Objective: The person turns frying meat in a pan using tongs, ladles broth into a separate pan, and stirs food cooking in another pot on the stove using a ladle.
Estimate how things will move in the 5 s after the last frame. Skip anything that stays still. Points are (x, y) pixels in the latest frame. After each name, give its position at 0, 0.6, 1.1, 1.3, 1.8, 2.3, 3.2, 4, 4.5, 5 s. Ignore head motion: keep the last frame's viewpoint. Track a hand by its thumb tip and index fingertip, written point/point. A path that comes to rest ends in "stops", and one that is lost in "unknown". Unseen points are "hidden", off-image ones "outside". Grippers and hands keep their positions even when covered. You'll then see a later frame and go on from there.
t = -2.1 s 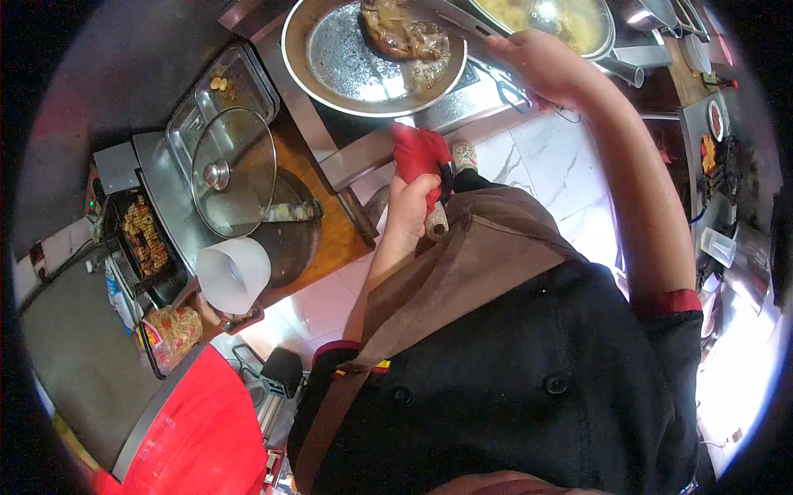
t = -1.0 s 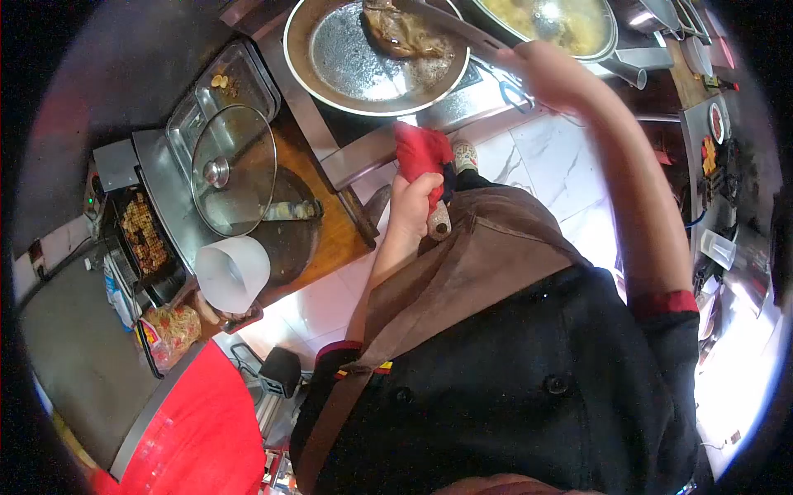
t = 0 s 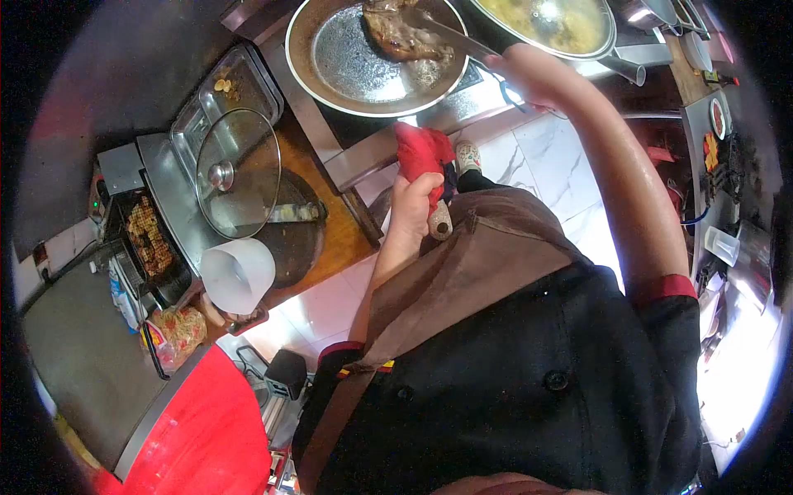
metal tongs: (468, 46) (474, 45) (470, 31) (469, 43) (470, 22) (477, 36) (469, 36) (467, 41) (475, 32) (452, 54)
right hand: (491, 62)/(509, 79) (487, 57)/(515, 81) (489, 51)/(521, 80) (487, 57)/(515, 80) (487, 43)/(518, 75) (492, 47)/(523, 84) (496, 56)/(521, 78) (497, 65)/(515, 76) (504, 63)/(525, 75) (498, 88)/(497, 89)

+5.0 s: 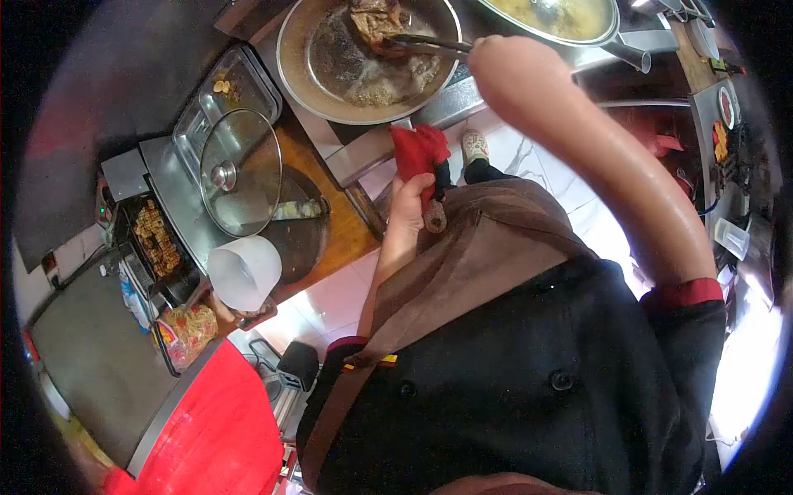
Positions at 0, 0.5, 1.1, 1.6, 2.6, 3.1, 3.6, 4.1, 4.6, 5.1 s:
beige frying pan: (369, 53) (369, 55) (371, 50) (369, 50) (368, 47) (358, 52) (353, 55) (356, 53) stops
metal tongs: (444, 46) (455, 50) (461, 59) (455, 64) (430, 59) (417, 47) (442, 68) (427, 69) (427, 51) (416, 31)
browned chicken leg: (377, 25) (386, 21) (397, 9) (402, 7) (383, 21) (346, 31) (344, 60) (347, 54) (358, 51) (358, 50)
right hand: (493, 79)/(493, 79) (513, 81)/(513, 69) (516, 97)/(512, 66) (506, 102)/(496, 69) (479, 95)/(470, 56) (455, 80)/(466, 70) (487, 91)/(517, 110) (461, 90)/(480, 97) (458, 70)/(478, 81) (472, 43)/(477, 27)

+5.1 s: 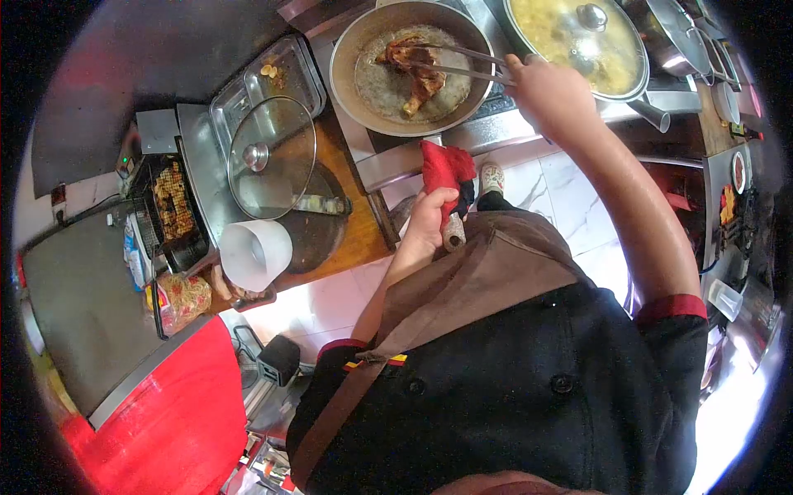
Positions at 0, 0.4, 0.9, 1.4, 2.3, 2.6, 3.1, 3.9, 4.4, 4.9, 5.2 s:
metal tongs: (468, 63) (457, 73) (454, 91) (455, 92) (443, 91) (443, 95) (494, 81) (507, 59) (501, 58) (493, 61) (501, 68)
left hand: (451, 191)/(458, 188) (453, 189)/(461, 187) (455, 191)/(463, 180) (454, 190)/(460, 183) (455, 193)/(460, 179) (457, 193)/(462, 177) (453, 191)/(455, 175) stops
right hand: (515, 84)/(522, 70) (505, 99)/(504, 86) (494, 129)/(493, 101) (499, 126)/(493, 96) (481, 125)/(477, 93) (480, 137)/(481, 104) (513, 117)/(529, 145) (522, 85)/(542, 120) (517, 86)/(543, 121) (515, 88)/(542, 126) (512, 89)/(531, 121)

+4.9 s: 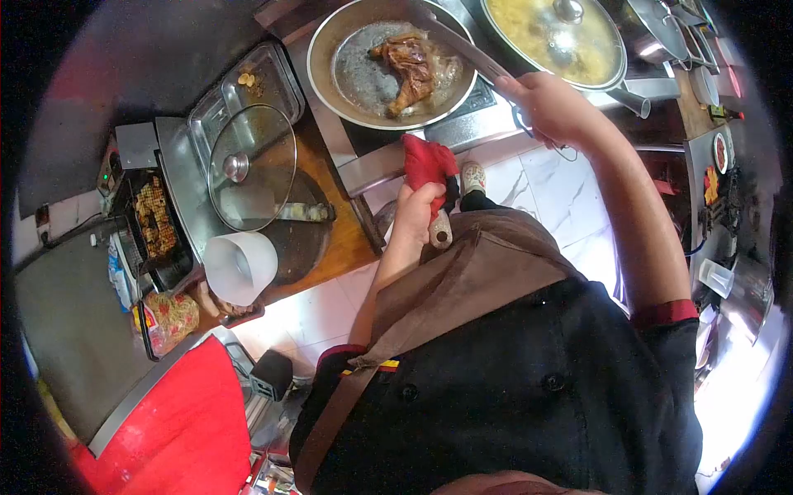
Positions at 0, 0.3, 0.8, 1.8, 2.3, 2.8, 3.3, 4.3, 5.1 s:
metal tongs: (475, 56) (482, 63) (479, 71) (489, 59) (493, 70) (481, 70) (491, 62) (487, 82) (499, 104)
red cloth: (429, 163) (430, 163) (432, 165) (431, 165) (432, 167) (431, 167) (431, 166) (424, 158) (290, 216)
left hand: (440, 187)/(439, 170) (442, 186)/(439, 167) (445, 188)/(441, 168) (443, 189)/(439, 168) (445, 190)/(442, 166) (445, 190)/(440, 165) (444, 190)/(440, 166) (426, 180)/(438, 178) (299, 220)/(262, 210)
right hand: (497, 81)/(525, 118) (493, 83)/(513, 114) (493, 90)/(517, 124) (512, 76)/(535, 116) (512, 94)/(537, 119) (504, 91)/(531, 113) (513, 86)/(534, 117) (525, 109)/(539, 111) (526, 158)/(529, 145)

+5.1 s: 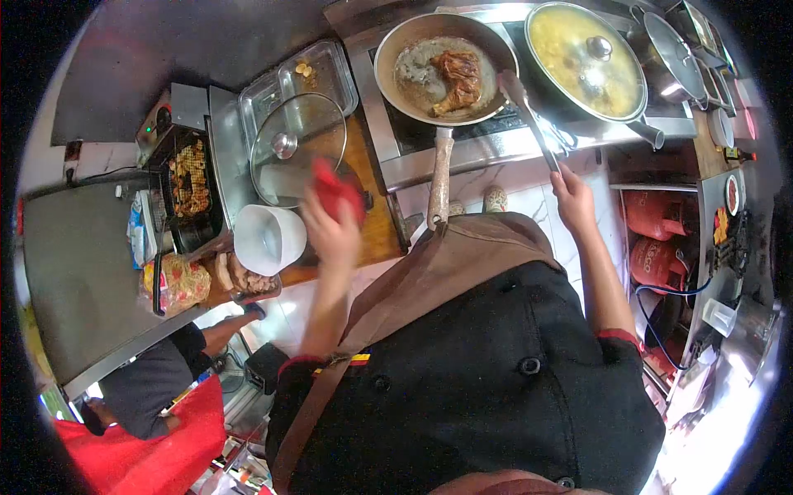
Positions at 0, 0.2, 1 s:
metal tongs: (533, 124) (530, 122) (510, 93)
red cloth: (336, 192) (279, 137) (320, 66)
glass lid with metal knob: (296, 148) (302, 148) (336, 75)
left hand: (343, 197)/(310, 182) (289, 146)/(262, 136) (325, 65)/(313, 42)
right hand: (551, 174)/(555, 164) (556, 168)/(558, 164) (542, 129)/(538, 132)

